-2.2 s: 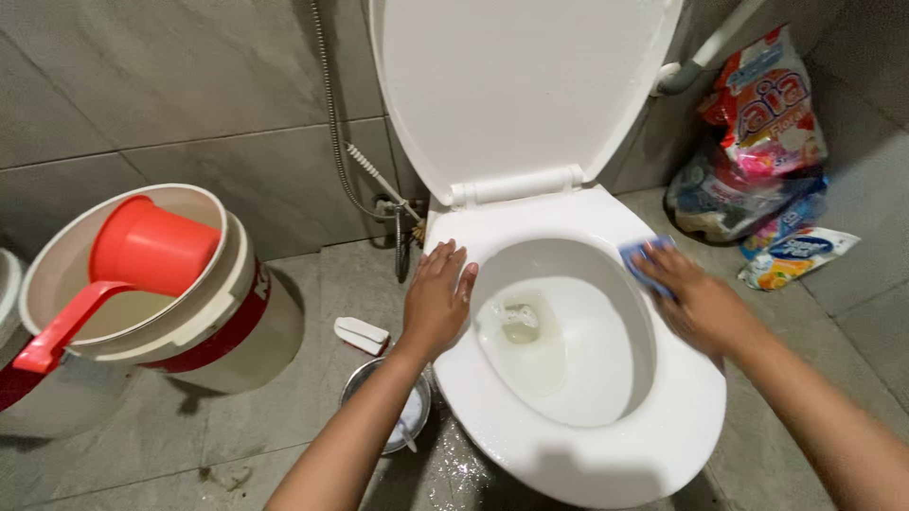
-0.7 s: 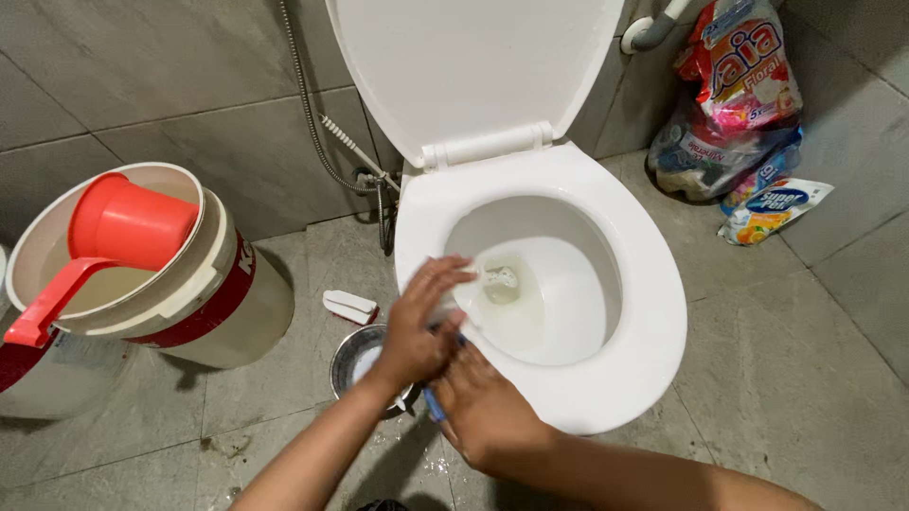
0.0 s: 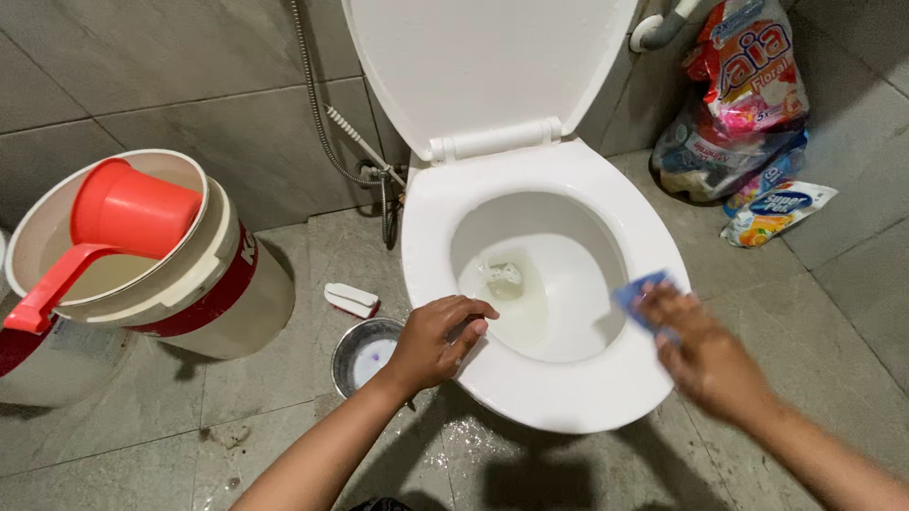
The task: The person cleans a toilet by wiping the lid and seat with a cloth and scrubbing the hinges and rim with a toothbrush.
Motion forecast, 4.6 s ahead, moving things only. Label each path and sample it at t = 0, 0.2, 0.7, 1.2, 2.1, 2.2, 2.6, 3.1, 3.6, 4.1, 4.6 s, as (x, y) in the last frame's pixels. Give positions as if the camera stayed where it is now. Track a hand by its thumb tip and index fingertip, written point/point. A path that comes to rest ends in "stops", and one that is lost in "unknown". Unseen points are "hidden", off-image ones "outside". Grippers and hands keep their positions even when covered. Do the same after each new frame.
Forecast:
blue cleaning cloth: (646, 302) (546, 378) (442, 319) (443, 280) (409, 196) (409, 200) (554, 152) (440, 170) (508, 162) (519, 161) (428, 186)
left hand: (487, 323)/(489, 316) (466, 305)/(472, 292) (402, 268)/(411, 244) (405, 258)/(407, 227) (427, 251)/(400, 219) (430, 248)/(401, 219) (440, 212)/(408, 193) (425, 209)/(409, 180) (426, 200)/(409, 174) (432, 189)/(408, 173) (432, 187)/(415, 174)
right hand: (656, 338)/(642, 307) (569, 433)/(546, 384) (459, 363)/(431, 319) (456, 314)/(434, 274) (404, 200)/(411, 191) (396, 207)/(401, 197) (555, 158)/(552, 149) (441, 181)/(436, 171) (507, 166)/(510, 151) (522, 167)/(516, 154) (439, 191)/(433, 179)

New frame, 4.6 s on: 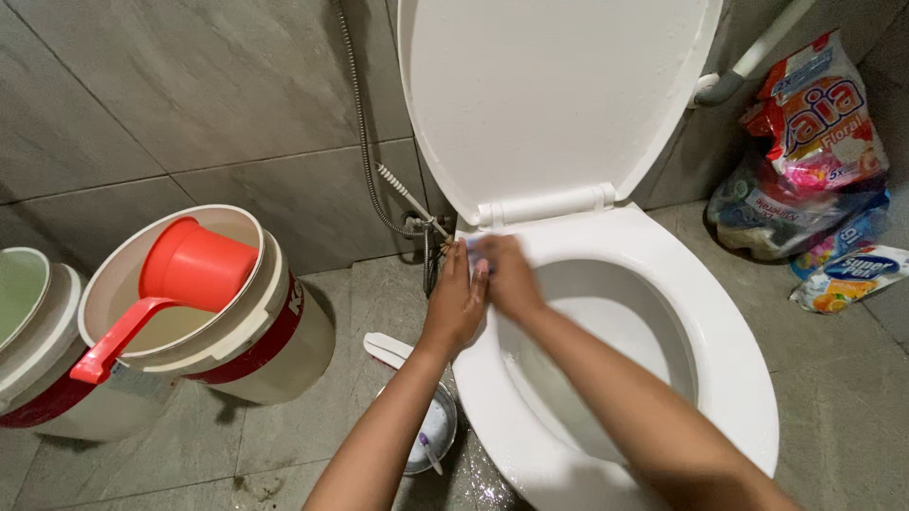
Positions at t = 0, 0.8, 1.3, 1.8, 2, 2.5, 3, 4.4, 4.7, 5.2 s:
blue cleaning cloth: (474, 253) (548, 233) (525, 230) (639, 222) (532, 241) (468, 416) (460, 258) (539, 467) (502, 371) (605, 230)
left hand: (481, 262)/(462, 243) (476, 262)/(451, 237) (471, 263)/(446, 235) (464, 257)/(445, 235) (459, 256)/(447, 235) (407, 301)/(430, 291) (415, 298)/(431, 280) (462, 302)/(461, 277) (457, 297)/(458, 270) (479, 277)/(456, 255)
right hand: (485, 258)/(480, 245) (557, 249)/(550, 225) (532, 240)/(525, 226) (637, 235)/(637, 222) (535, 252)/(529, 232) (466, 428)/(462, 417) (448, 268)/(452, 259) (536, 495)/(528, 481) (489, 389)/(482, 373) (609, 233)/(600, 221)

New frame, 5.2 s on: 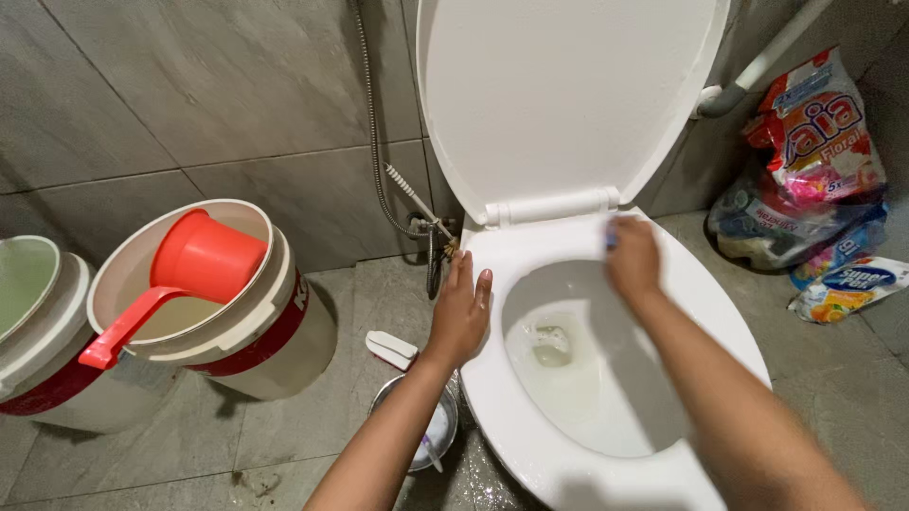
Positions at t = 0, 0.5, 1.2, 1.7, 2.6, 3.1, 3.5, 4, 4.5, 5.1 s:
blue cleaning cloth: (611, 236) (476, 251) (732, 353) (677, 268) (748, 412) (549, 497) (413, 455) (420, 437) (423, 429) hidden
left hand: (488, 275)/(466, 254) (489, 267)/(467, 243) (509, 288)/(500, 261) (579, 436)/(583, 420) (566, 474)/(568, 460) (480, 412)/(488, 384) (399, 392)/(443, 381) (401, 409)/(420, 407) (426, 432)/(420, 419) (376, 424)/(375, 404)
right hand: (615, 239)/(607, 226) (484, 262)/(476, 247) (720, 369)/(714, 353) (666, 280)/(663, 267) (730, 430)/(719, 391) outside/(513, 478) (425, 447)/(413, 420) (405, 403)/(410, 409) (424, 437)/(432, 426) (418, 429)/(421, 418)

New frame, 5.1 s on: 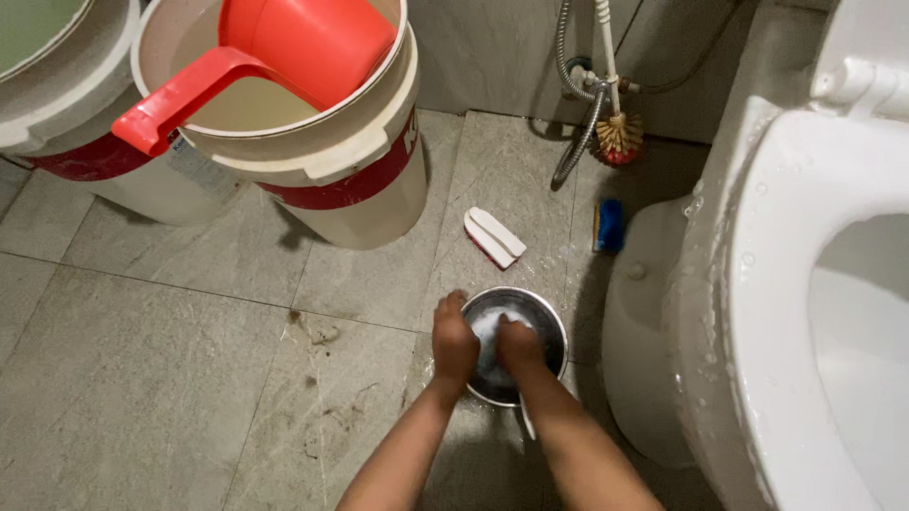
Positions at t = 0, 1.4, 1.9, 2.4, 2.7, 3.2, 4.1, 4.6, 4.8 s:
purple and white toothbrush: (525, 414) (588, 385) outside (881, 173) (860, 146) (908, 123) (892, 127) outside (815, 185)
left hand: (465, 319)/(468, 296) (476, 352)/(462, 312) (722, 258)/(723, 226) (819, 202)/(779, 119) (849, 189)/(787, 99) (861, 201)/(785, 106) (842, 198)/(806, 103) (807, 163)/(781, 115) (788, 168)/(777, 121)
right hand: (497, 331)/(501, 318) (600, 430)/(611, 392) outside/(893, 339) outside/(873, 199) (878, 171)/(837, 174) (902, 139)/(883, 165) (883, 152)/(889, 165) outside (816, 215)/(801, 239)

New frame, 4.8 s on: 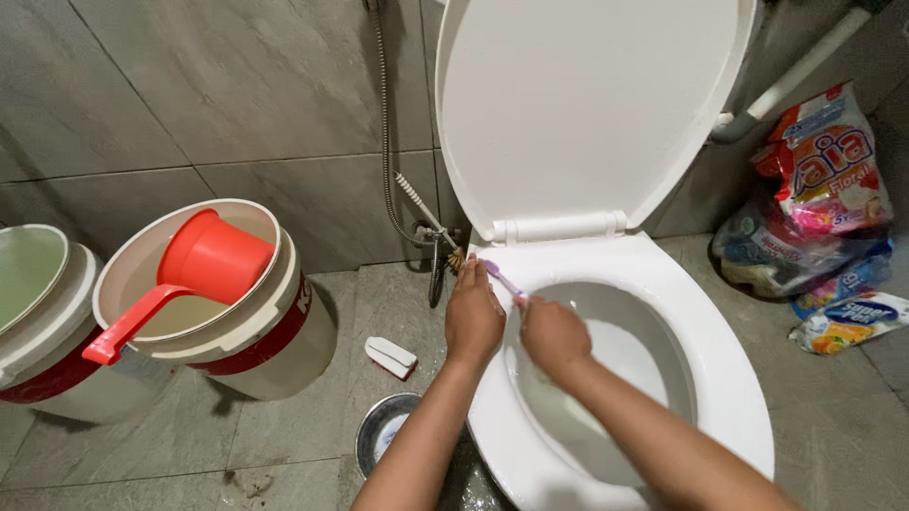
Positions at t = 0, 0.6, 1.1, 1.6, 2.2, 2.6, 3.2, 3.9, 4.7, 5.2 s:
purple and white toothbrush: (513, 290) (511, 290) (567, 284) (670, 279) (633, 269) (502, 289) (547, 281) (502, 334) (529, 284) (516, 326)
left hand: (486, 286)/(478, 262) (490, 287)/(478, 263) (491, 288)/(478, 264) (478, 291)/(479, 258) (475, 283)/(469, 257) (477, 280)/(471, 259) (462, 273)/(467, 253) (445, 314)/(448, 283) (430, 311)/(447, 281) (502, 345)/(473, 290)
right hand: (524, 305)/(534, 319) (523, 308)/(527, 317) (578, 304)/(573, 304) (665, 291)/(667, 303) (631, 287)/(635, 298) (517, 308)/(514, 312) (553, 293)/(565, 316) (517, 336)/(536, 349) (535, 292)/(560, 319) (523, 330)/(545, 345)

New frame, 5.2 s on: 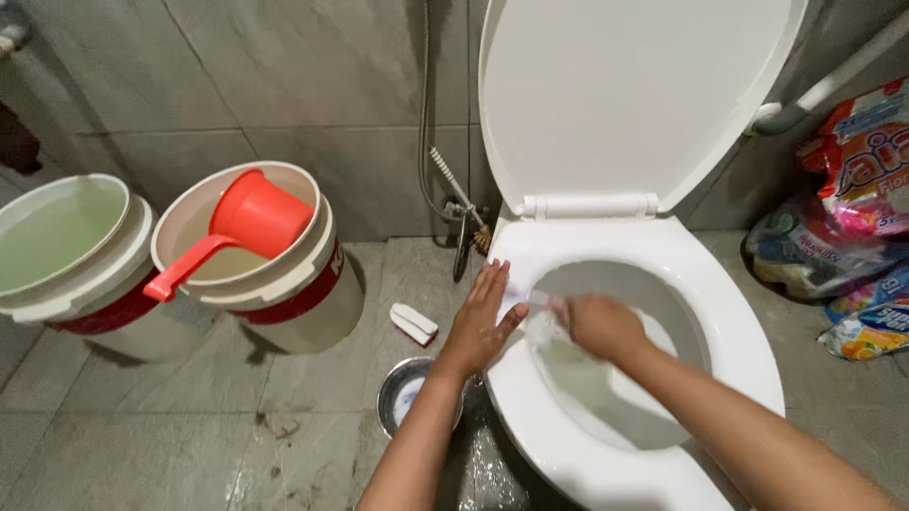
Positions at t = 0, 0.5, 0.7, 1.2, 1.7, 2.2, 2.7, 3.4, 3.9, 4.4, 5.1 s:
purple and white toothbrush: (544, 301) (542, 341) (543, 281) (548, 296) (552, 302) (561, 323) (540, 337) (556, 275) (556, 271) (538, 290) (522, 283)
left hand: (531, 313)/(505, 262) (544, 360)/(497, 271) (542, 368)/(497, 274) (525, 408)/(493, 287) (533, 402)/(490, 283) (514, 372)/(496, 320) (546, 400)/(497, 361) (534, 398)/(500, 368) (539, 416)/(495, 387) (537, 416)/(489, 393) (551, 422)/(499, 395)
right hand: (551, 304)/(571, 321) (555, 347)/(570, 357) (551, 290)/(570, 310) (557, 299)/(574, 321) (559, 306)/(577, 329) (572, 329)/(590, 342) (558, 334)/(572, 336) (563, 283)/(576, 297) (566, 282)/(588, 294) (546, 301)/(569, 313) (534, 289)/(553, 300)

